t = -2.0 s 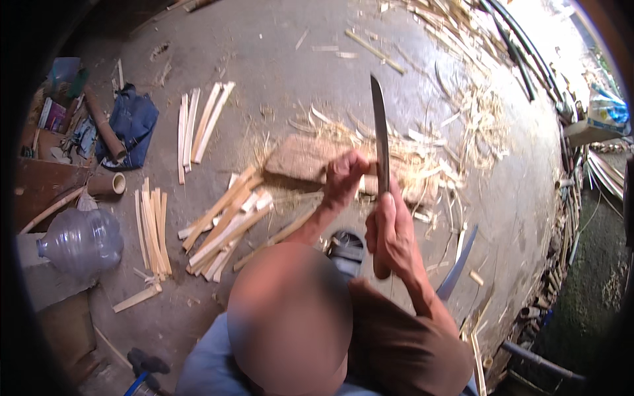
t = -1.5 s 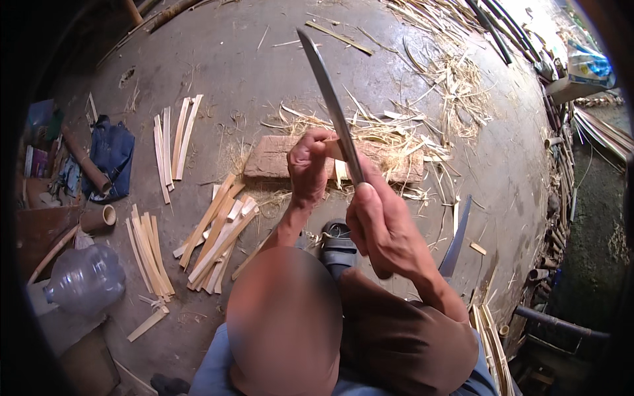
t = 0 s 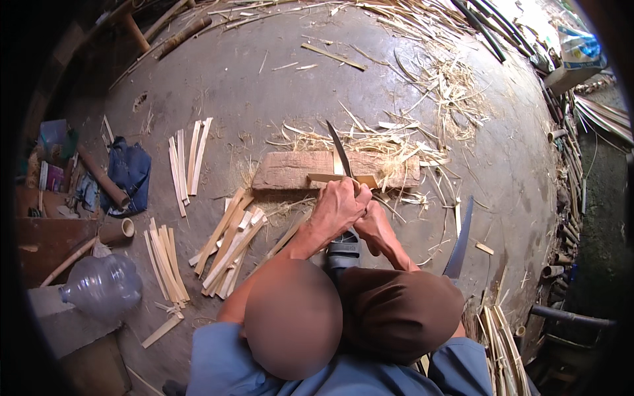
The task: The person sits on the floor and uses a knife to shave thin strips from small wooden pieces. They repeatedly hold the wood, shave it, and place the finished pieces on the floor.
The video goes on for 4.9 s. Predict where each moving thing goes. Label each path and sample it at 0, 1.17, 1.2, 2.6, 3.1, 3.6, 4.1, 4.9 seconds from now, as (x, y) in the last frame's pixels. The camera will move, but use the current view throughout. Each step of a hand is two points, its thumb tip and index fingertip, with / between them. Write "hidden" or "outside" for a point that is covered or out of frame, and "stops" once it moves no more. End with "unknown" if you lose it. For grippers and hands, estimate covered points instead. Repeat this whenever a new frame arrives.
long knife with wooden handle: (346, 168) (335, 178) (332, 178) (300, 188) (315, 190) (344, 200) (298, 200) (287, 202)
pale flat bamboo strip: (349, 182) (342, 198) (342, 200) (277, 190) (290, 181) (270, 156) (272, 172) (273, 173)
left hand: (365, 199)/(356, 193) (344, 215)/(346, 204) (345, 217)/(346, 206) (252, 190)/(251, 196) (265, 169)/(262, 175) (217, 133)/(225, 128) (240, 167)/(252, 175) (244, 168)/(254, 172)
right hand: (352, 212)/(351, 210) (341, 212)/(347, 215) (340, 211)/(345, 214) (306, 217)/(311, 210) (322, 215)/(325, 214) (341, 224)/(343, 227) (305, 214)/(308, 214) (301, 224)/(307, 223)

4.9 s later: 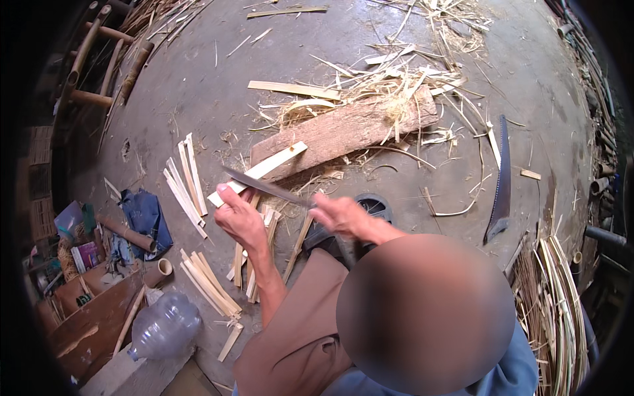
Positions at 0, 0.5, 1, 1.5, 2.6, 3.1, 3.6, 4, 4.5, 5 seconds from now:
long knife with wooden handle: (287, 196) (325, 181) (354, 161) (326, 157) (393, 97) (389, 138) (389, 138) (389, 138) (389, 138) (371, 124)
pale flat bamboo strip: (258, 173) (258, 166) (249, 138) (278, 179) (315, 188) (327, 182) (260, 188) (243, 184) (216, 168) (216, 168)
thin tan bamboo strip: (293, 89) (293, 89) (293, 89) (293, 89) (293, 89) (293, 89) (293, 89) (290, 87) (273, 133) (311, 142)
left hand: (221, 185)/(238, 180) (226, 171)/(240, 167) (282, 151)/(274, 137) (303, 209)/(299, 182) (316, 236)/(311, 212) (327, 213)/(333, 224) (285, 215)/(299, 218) (270, 209)/(280, 205) (201, 151)/(207, 139) (238, 160)/(237, 149)
right hand: (313, 213)/(321, 207) (335, 197)/(344, 201) (368, 192)/(366, 177) (351, 154)/(350, 155) (399, 119)/(402, 121) (353, 106)/(336, 127) (311, 86)/(313, 94) (328, 80)/(327, 81) (334, 108)/(331, 104) (377, 141)/(374, 132)

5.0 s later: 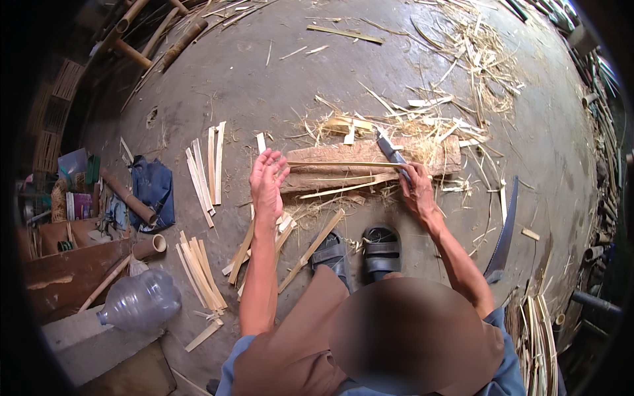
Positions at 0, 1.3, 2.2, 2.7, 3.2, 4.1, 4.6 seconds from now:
long knife with wooden handle: (396, 160) (385, 179) (359, 192) (365, 186) (348, 193) (368, 185) (378, 183)
pale flat bamboo strip: (263, 148) (263, 148) (263, 148) (260, 186) (225, 197) hidden hidden
thin tan bamboo strip: (342, 163) (294, 178) (297, 168) (272, 167) (247, 183) (216, 287) (216, 287)
left hand: (272, 162)/(273, 151) (257, 185)/(266, 179) (303, 166)/(306, 158) (279, 174)/(267, 173) (246, 163)/(240, 165) (241, 263)/(232, 257) (239, 225)/(228, 218)
right hand: (401, 177)/(401, 168) (391, 215)/(395, 201) (376, 215)/(376, 224) (382, 217)/(383, 226) (320, 224)/(322, 193) (380, 214)/(381, 189) (391, 209)/(391, 204)

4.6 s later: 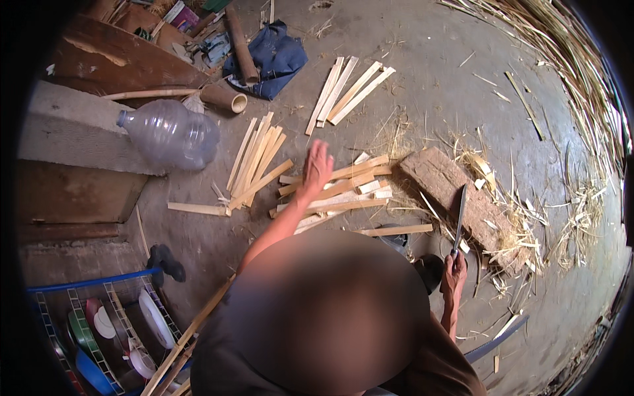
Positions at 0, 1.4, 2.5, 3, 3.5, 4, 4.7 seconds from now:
long knife with wooden handle: (459, 230) (452, 239) (472, 229) (493, 241) (489, 236) (468, 240) (442, 218)
yellowish bamboo slat: hidden (436, 200) (449, 217) (467, 172) (450, 169) (448, 163) (467, 199)
left hand: (330, 158)/(326, 143) (409, 190)/(403, 184) (438, 235)/(446, 229) (467, 194)/(472, 184) (456, 183)/(453, 171) (455, 154)/(457, 150) (444, 156)/(449, 164)
right hand: (451, 256)/(453, 252) (443, 252)/(444, 256) (474, 246)/(473, 245) (478, 258)/(474, 259) (469, 257)/(470, 256) (454, 258)/(462, 251) (433, 240)/(433, 243)

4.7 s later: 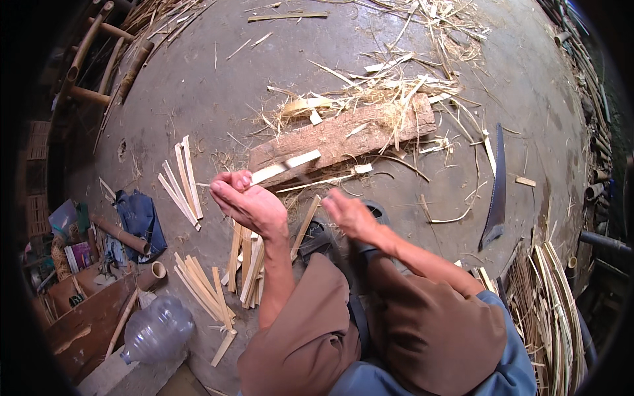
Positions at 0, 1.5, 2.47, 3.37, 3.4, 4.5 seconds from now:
long knife with wooden handle: (309, 183) (327, 144) (382, 118) (338, 164) (339, 166) (336, 171)
yellowish bamboo slat: (275, 170) (286, 211) (262, 177) (299, 140) (301, 142) (299, 161)
left hand: (214, 184)/(229, 177) (298, 217)/(299, 196) (273, 179)/(276, 165) (287, 143)/(313, 157) (288, 144)/(314, 157) (247, 148)/(273, 126)
right hand: (326, 203)/(333, 201) (363, 150)/(359, 148) (384, 150)/(381, 148) (360, 191)/(345, 173) (361, 192)/(345, 174) (357, 198)/(344, 168)

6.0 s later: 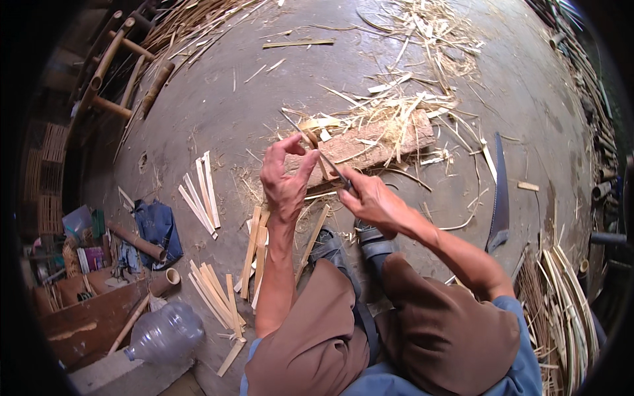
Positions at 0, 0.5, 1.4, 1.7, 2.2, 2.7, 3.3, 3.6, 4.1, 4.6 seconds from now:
long knife with wooden handle: (335, 170) (337, 162) (329, 180) (333, 178) (335, 180) (347, 185) (358, 198) (351, 193) (323, 205) (314, 202)
yellowish bamboo slat: (316, 153) (322, 153) (312, 155) (316, 160) (317, 161) (287, 156) (273, 174) (272, 172) (285, 180) (283, 174)
narrow pale bamboo sliver: hidden hidden hidden hidden hidden (284, 183) (265, 194) (273, 210) stops
left hand: (312, 148)/(295, 135) (325, 128)/(311, 120) (312, 135)/(304, 134) (312, 134)/(305, 133) (308, 136)/(302, 135) (251, 145)/(245, 148) (227, 185)/(223, 195) (229, 178)/(230, 184) (248, 188)/(263, 190) (242, 188)/(256, 187)
right hand: (342, 196)/(339, 178) (346, 180)/(345, 168) (350, 196)/(346, 184) (354, 189)/(349, 182) (354, 192)/(348, 186) (364, 203)/(366, 194) (371, 222)/(375, 213) (364, 215)/(370, 209) (335, 217)/(340, 214) (336, 219)/(342, 215)

